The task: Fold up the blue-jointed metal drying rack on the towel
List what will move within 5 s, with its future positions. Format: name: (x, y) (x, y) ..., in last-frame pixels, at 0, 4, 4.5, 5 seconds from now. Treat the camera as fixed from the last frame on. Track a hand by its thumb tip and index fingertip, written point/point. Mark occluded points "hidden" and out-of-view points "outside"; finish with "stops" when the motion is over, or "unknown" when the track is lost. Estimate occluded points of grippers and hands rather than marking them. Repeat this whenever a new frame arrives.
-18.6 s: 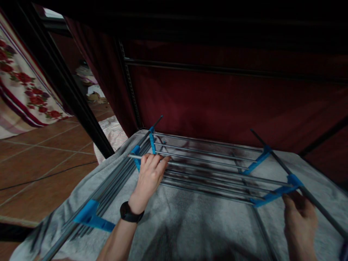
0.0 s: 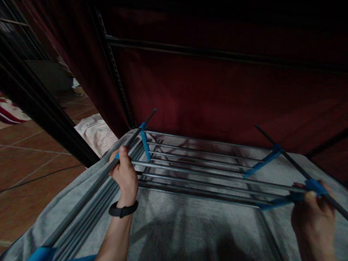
left hand: (121, 148)/(128, 153) (126, 150)/(131, 146) stops

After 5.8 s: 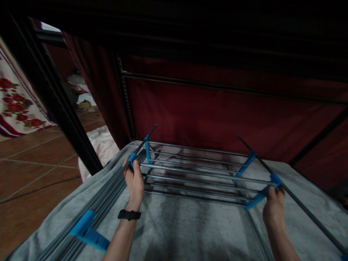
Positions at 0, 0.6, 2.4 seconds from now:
left hand: (136, 161)/(133, 156) (157, 184)/(152, 176) unknown
right hand: (270, 186)/(273, 181) (209, 233)/(205, 222) (209, 234)/(204, 221)

